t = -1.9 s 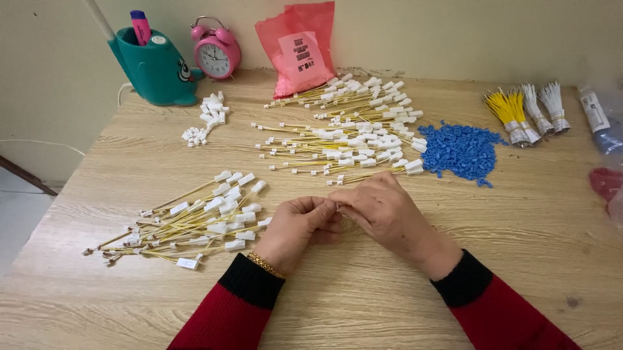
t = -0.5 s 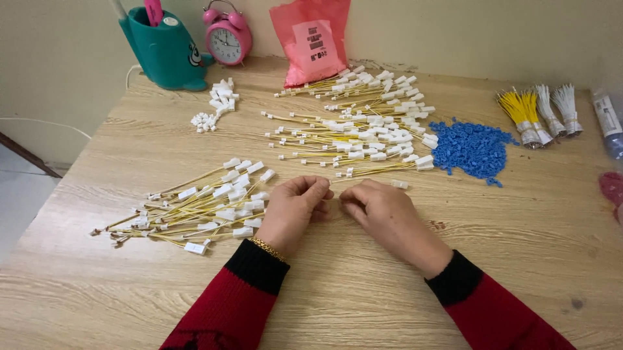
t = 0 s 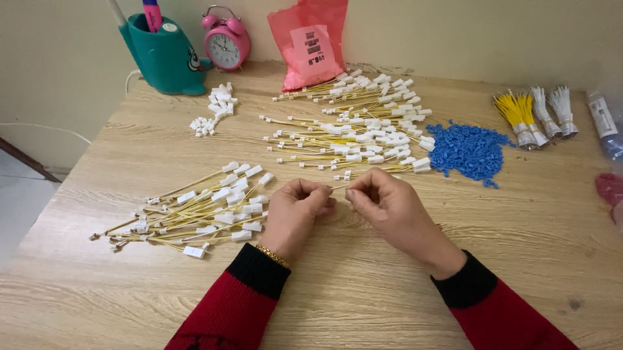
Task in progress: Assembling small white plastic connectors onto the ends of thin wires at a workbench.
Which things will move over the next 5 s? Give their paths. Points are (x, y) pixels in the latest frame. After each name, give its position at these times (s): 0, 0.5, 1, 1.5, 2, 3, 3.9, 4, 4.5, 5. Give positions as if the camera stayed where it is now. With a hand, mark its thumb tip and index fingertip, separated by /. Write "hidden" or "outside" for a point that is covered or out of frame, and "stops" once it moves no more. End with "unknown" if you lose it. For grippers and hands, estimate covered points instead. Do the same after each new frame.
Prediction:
yellow wire with white connectors: (345, 188) (373, 187) (374, 190) (370, 193) (370, 194) (374, 193) (369, 197) (370, 198) (367, 200) (362, 201)
left hand: (332, 190)/(329, 193) (346, 198)/(348, 194) (343, 204)/(346, 200) (338, 192)/(339, 191) (341, 197)/(341, 197) (341, 201)/(343, 200) (339, 199)/(337, 190) (337, 198)/(335, 188) (339, 195)/(341, 202) (337, 195)/(341, 203)

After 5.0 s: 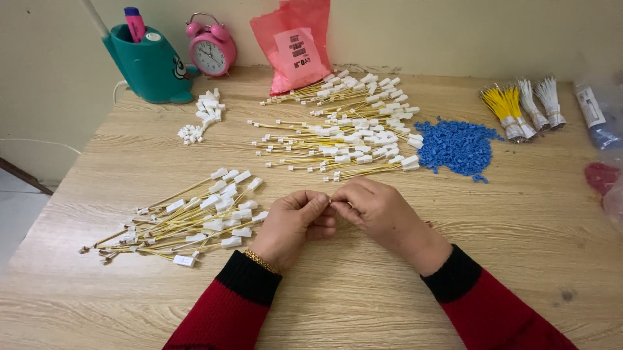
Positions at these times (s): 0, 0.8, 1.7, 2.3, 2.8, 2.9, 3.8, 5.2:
right hand: (335, 201)/(334, 204) (333, 198)/(332, 197) (333, 199)/(329, 196) (333, 197)/(326, 194) (333, 196)/(326, 193) (333, 198)/(327, 195) (333, 198)/(327, 194) (334, 199)/(330, 201)

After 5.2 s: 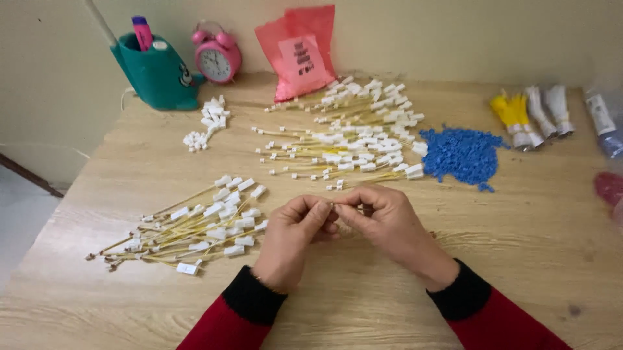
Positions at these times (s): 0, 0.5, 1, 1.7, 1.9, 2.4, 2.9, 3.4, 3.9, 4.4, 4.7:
yellow wire with white connectors: (358, 206) (178, 216) hidden hidden hidden hidden hidden hidden hidden hidden hidden
yellow wire with white connectors: hidden hidden hidden (361, 193) (358, 193) (359, 191) (360, 203) (367, 203) (370, 205) stops
yellow wire with white connectors: hidden hidden hidden hidden hidden (355, 185) (360, 194) (368, 202) (376, 210) stops
yellow wire with white connectors: hidden hidden hidden hidden hidden hidden (362, 185) (376, 186) stops
left hand: (327, 205)/(335, 212) (126, 201)/(142, 211) (216, 207)/(220, 193) (331, 201)/(336, 195) (331, 203)/(337, 198) (324, 196)/(327, 186) (334, 199)/(342, 205) (330, 201)/(333, 210) (330, 201)/(335, 210) (335, 203)/(338, 212) (336, 204)/(340, 213)
right hand: (336, 209)/(332, 210) (375, 183)/(372, 181) (360, 173)/(363, 182) (356, 196)/(361, 192) (355, 199)/(356, 194) (359, 191)/(359, 189) (356, 199)/(360, 203) (389, 190)/(389, 190) (439, 230)/(434, 224) (426, 229)/(428, 232) (420, 223)/(425, 225)

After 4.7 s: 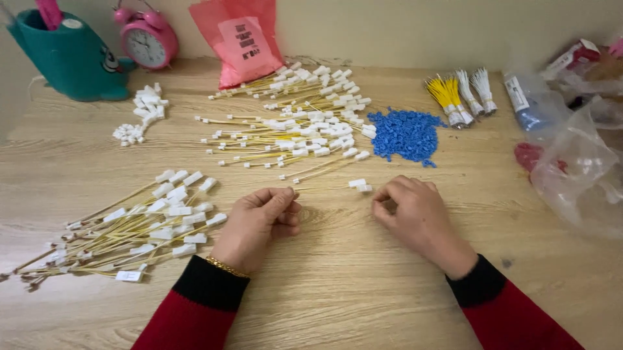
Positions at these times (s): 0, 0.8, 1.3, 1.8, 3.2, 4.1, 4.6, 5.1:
right hand: (373, 202)/(378, 203) (303, 191)/(302, 193) (297, 191)/(295, 192) (300, 195)/(296, 193) (293, 188)/(287, 188) (294, 190)/(291, 190) (294, 193)/(286, 190) (300, 192)/(297, 188)

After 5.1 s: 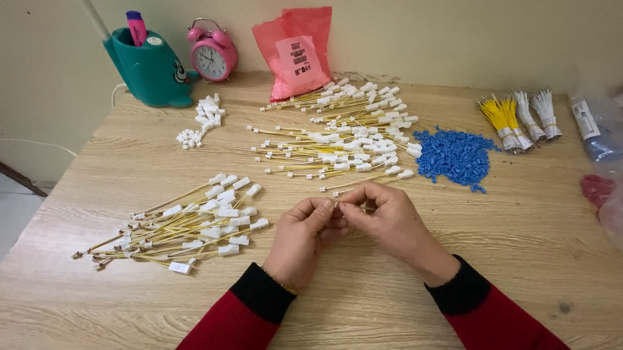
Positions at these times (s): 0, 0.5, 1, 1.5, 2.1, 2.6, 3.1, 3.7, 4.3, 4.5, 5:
yellow wire with white connectors: (364, 207) (267, 211) hidden hidden hidden hidden hidden hidden hidden hidden hidden
yellow wire with white connectors: (350, 193) (350, 193) (351, 204) (354, 212) (362, 209) (361, 211) (363, 212) (363, 211) (364, 212) (366, 212) (360, 205)
left hand: (330, 201)/(337, 207) (276, 187)/(283, 190) (110, 205)/(106, 203) (316, 209)/(319, 213) (320, 206)/(322, 213) (318, 207)/(322, 215) (319, 209)/(324, 216) (320, 209)/(324, 216) (322, 210)/(325, 217) (323, 209)/(325, 217) (321, 206)/(326, 210)
right hand: (342, 206)/(339, 202) (345, 193)/(338, 189) (352, 203)/(364, 210) (359, 210)/(373, 208) (437, 220)/(435, 222) (447, 229)/(434, 230) (424, 228)/(422, 230) (431, 234)/(428, 233) (424, 244)/(429, 247) (420, 244)/(429, 247) (335, 199)/(333, 207)

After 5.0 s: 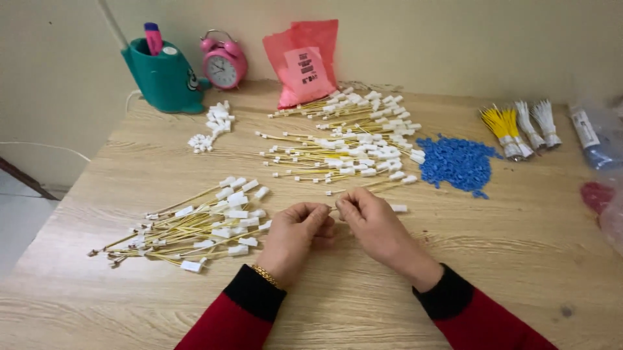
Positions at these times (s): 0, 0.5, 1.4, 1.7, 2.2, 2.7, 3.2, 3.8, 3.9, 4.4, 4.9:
yellow wire with white connectors: (364, 208) (356, 198) (365, 209) (363, 209) (362, 205) (350, 198) (355, 208) (353, 207) (352, 208) (352, 212) (352, 213)
right hand: (340, 202)/(338, 210) (339, 204)/(336, 215) (334, 204)/(330, 207) (332, 206)/(329, 208) (334, 214)/(330, 208) (331, 211)/(324, 205) (334, 214)/(331, 210) stops

